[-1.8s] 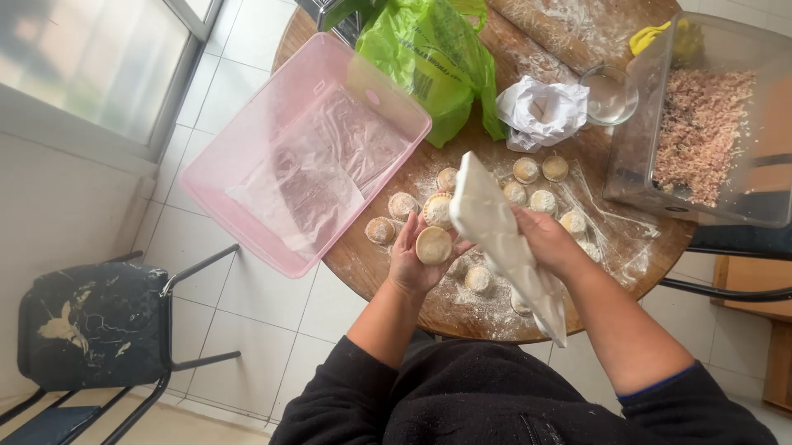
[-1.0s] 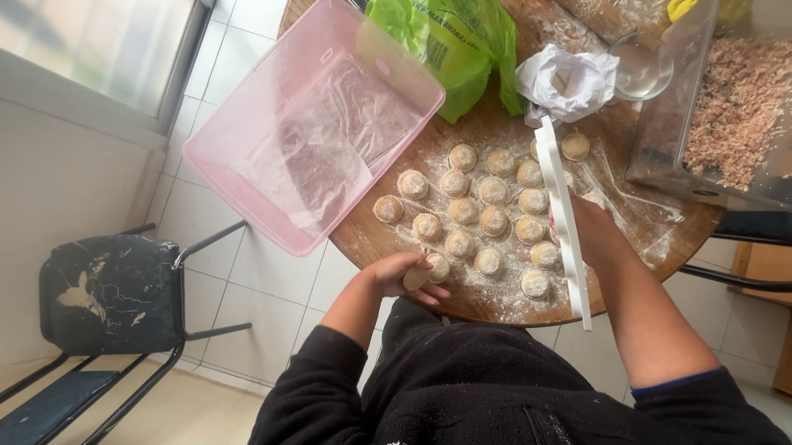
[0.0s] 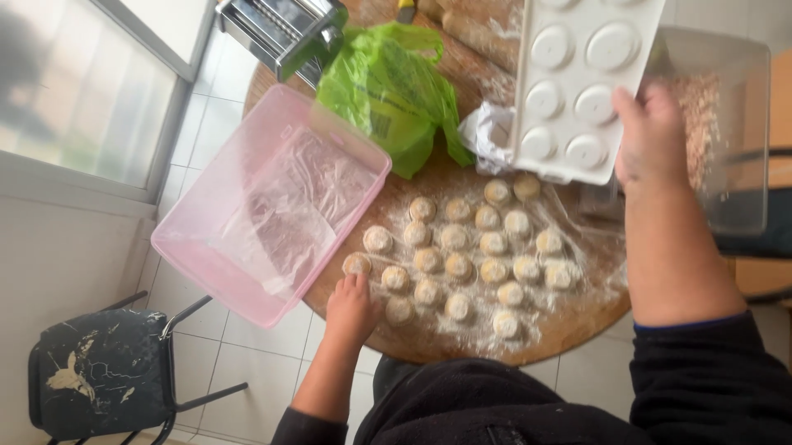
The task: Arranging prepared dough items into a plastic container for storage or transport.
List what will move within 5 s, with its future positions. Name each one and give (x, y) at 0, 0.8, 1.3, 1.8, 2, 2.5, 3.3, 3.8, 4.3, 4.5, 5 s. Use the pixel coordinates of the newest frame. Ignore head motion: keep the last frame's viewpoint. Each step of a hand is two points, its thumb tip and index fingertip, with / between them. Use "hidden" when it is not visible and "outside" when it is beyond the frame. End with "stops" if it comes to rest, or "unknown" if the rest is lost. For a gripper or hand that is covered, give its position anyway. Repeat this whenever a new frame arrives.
white plastic ravioli mold: (582, 68) (498, 60) (510, 76) stops
round floured ravioli: (398, 309) (398, 309) (398, 309) (398, 309) (398, 309) (399, 316) (439, 310) (457, 297) (455, 277) (412, 250) (365, 199)
left hand: (375, 302)/(365, 277) (391, 270)/(382, 257) (359, 284)/(352, 286) (359, 313)/(354, 306) (369, 329)/(356, 309) (391, 338)/(384, 332) (425, 303)/(427, 269) (432, 290)/(444, 262) (454, 293)/(447, 250) (406, 245)/(419, 230) (356, 180)/(364, 184)
right hand: (618, 91)/(619, 73) (512, 84)/(511, 65) (448, 231)/(449, 225) (410, 307)/(412, 297) (411, 318)/(415, 305) (401, 328)/(406, 302) (484, 307)/(439, 282) (504, 294)/(457, 271) (491, 262)/(443, 248) (420, 266)/(412, 228) (435, 256)/(427, 247)

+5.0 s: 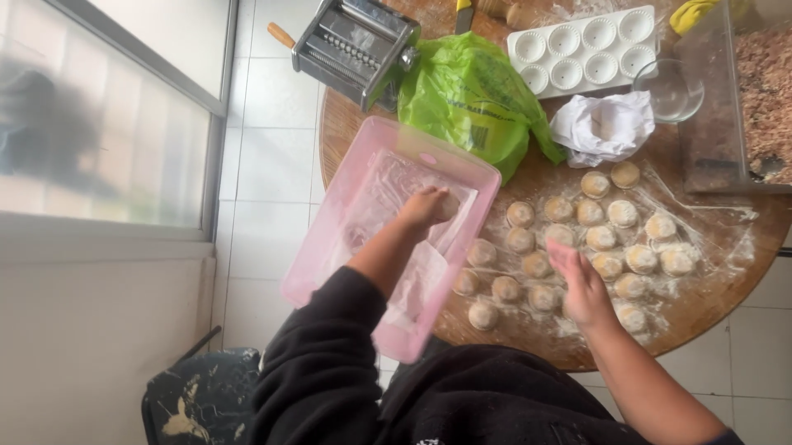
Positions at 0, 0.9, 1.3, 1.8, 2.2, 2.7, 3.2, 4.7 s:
round floured ravioli: (506, 288) (506, 288) (506, 288) (498, 284) (502, 284) (501, 293) (505, 294) (572, 269)
left hand: (445, 188)/(451, 191) (449, 205)/(447, 185) (429, 244)/(431, 240) (456, 230)/(454, 211) (499, 276)/(496, 263) (518, 318)/(525, 317) (529, 320)/(529, 308) (571, 232)/(596, 236)
right hand: (575, 252)/(551, 243) (511, 277)/(517, 267) (499, 290)/(507, 271) (497, 299)/(502, 274) (496, 299)/(504, 272) (500, 278)/(504, 276) (506, 301)/(512, 282) (664, 271)/(597, 261)

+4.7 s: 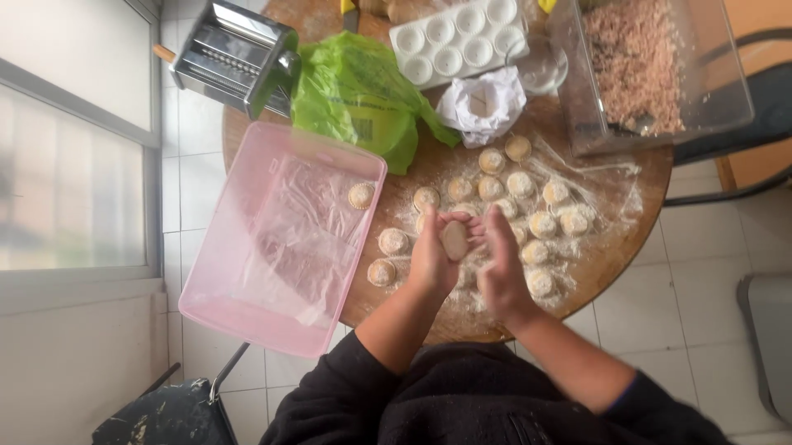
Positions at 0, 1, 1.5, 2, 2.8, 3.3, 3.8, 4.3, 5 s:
round floured ravioli: (404, 299) (404, 299) (404, 299) (404, 299) (404, 299) (402, 304) (409, 297) (413, 295) (423, 268)
round floured ravioli: (454, 240) (474, 227) (450, 234) (419, 229) (336, 188) (337, 186) (326, 185) (327, 185) (333, 184)
left hand: (432, 204)/(463, 205) (473, 209)/(472, 207) (414, 207)/(453, 208) (402, 212)/(426, 212) (335, 180)/(337, 181) (337, 177)/(336, 177) (328, 189)/(318, 174) (326, 197)/(319, 176) (384, 258)/(382, 241)
right hand: (518, 228)/(466, 229) (523, 214)/(464, 218) (493, 231)/(477, 192) (461, 201)/(421, 197) (390, 291)/(401, 277) (386, 320)/(388, 284) (403, 311)/(401, 279) (410, 311)/(406, 278) (412, 271)/(417, 260)

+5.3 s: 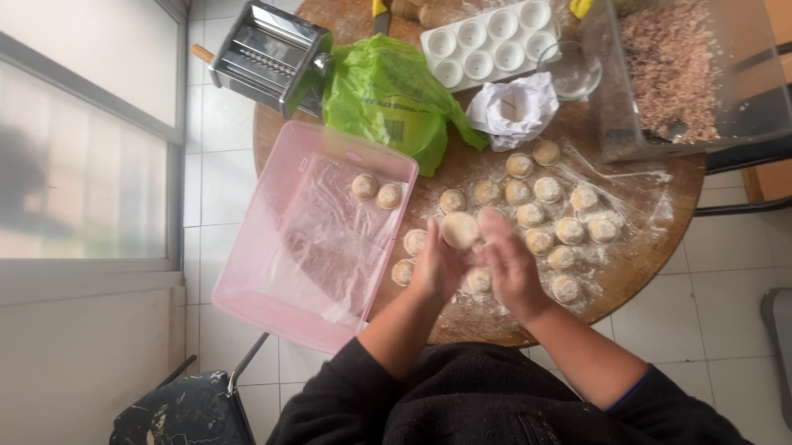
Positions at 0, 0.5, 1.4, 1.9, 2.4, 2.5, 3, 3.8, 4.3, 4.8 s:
round floured ravioli: (459, 230) (487, 241) (513, 237) (504, 235) (435, 215) (398, 199) (395, 219) (386, 219) stops
round floured ravioli: (403, 272) (403, 272) (403, 272) (403, 272) (403, 272) (403, 272) (403, 272) (403, 272) (414, 273) (423, 284)
left hand: (430, 219)/(468, 216) (451, 218)/(487, 220) (468, 212)/(510, 220) (482, 215)/(494, 214) (435, 221)/(439, 208) (392, 202)/(396, 191) (390, 210)/(387, 209) (383, 222)/(373, 212) (388, 195)/(384, 190) (408, 248)/(414, 246)
right hand: (486, 243)/(484, 220) (542, 242)/(504, 212) (568, 237)/(518, 209) (566, 212)/(497, 214) (497, 219)/(479, 204) (491, 222)/(472, 216) (450, 257)/(444, 257) (395, 287)/(401, 256) (410, 288)/(407, 259) (425, 297)/(423, 268)

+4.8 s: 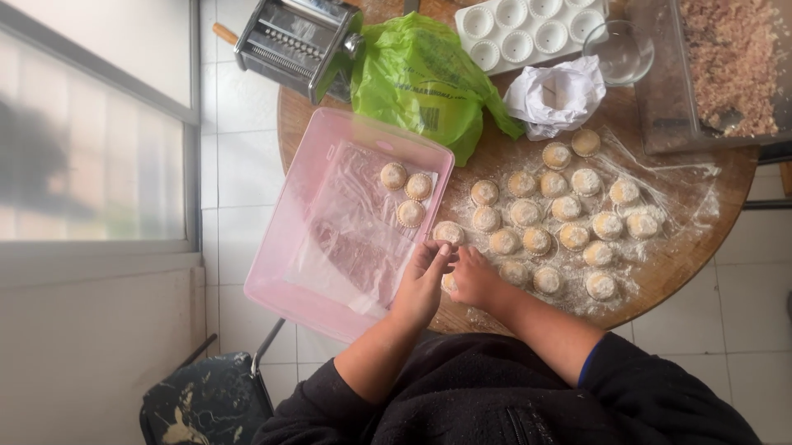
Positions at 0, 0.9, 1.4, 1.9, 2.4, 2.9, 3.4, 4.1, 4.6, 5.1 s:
round floured ravioli: (450, 282) (518, 224) (525, 225) (526, 228) (530, 237) (414, 208) (396, 242) (386, 238) stops
left hand: (445, 250)/(450, 248) (501, 206)/(518, 210) (501, 192)/(541, 203) (487, 202)/(536, 207) (512, 233)/(515, 206) (420, 213)/(417, 199) (406, 241)/(400, 240) (411, 196)/(400, 188) (410, 194)/(400, 188) (402, 227)/(389, 218)
right hand: (454, 296)/(451, 266) (571, 243)/(536, 222) (600, 249)/(558, 191) (594, 235)/(551, 198) (585, 221)/(514, 210) (511, 215)/(481, 200) (501, 221)/(476, 224) (500, 227)/(483, 226) (497, 224)/(480, 228) (491, 227)/(478, 230)

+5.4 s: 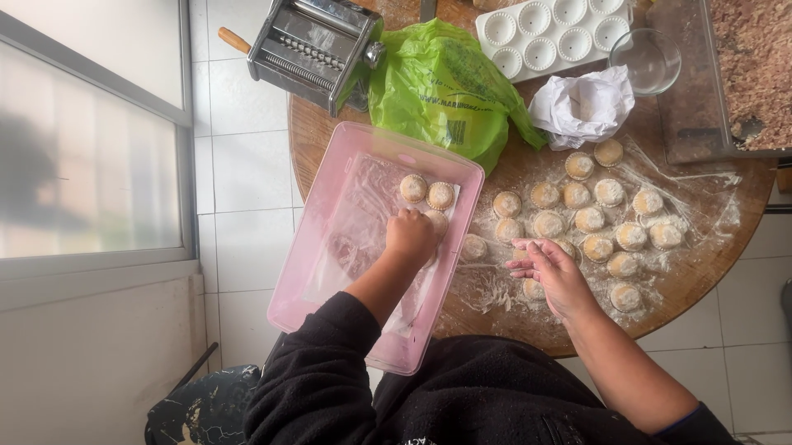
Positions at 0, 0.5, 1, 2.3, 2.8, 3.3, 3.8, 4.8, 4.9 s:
round floured ravioli: (426, 255) (426, 255) (425, 250) hidden (446, 257) stops
round floured ravioli: (473, 246) (473, 246) (473, 246) (487, 273) (508, 287) (565, 243) (555, 244) (569, 258) (560, 256)
left hand: (433, 236)/(419, 230) (428, 252)/(403, 240) (416, 264)/(408, 242) (507, 254)/(487, 231) (531, 256)/(513, 239) (554, 225)/(566, 230) (585, 233)/(581, 235) (574, 256)/(577, 244) (573, 259)/(577, 252)
right hand: (533, 247)/(519, 247) (534, 247)/(519, 245) (529, 249)/(516, 246) (489, 285)/(492, 252) (504, 291)/(503, 276) (628, 249)/(577, 244) (670, 255)/(584, 234) (622, 249)/(570, 241) (593, 255)/(564, 240)

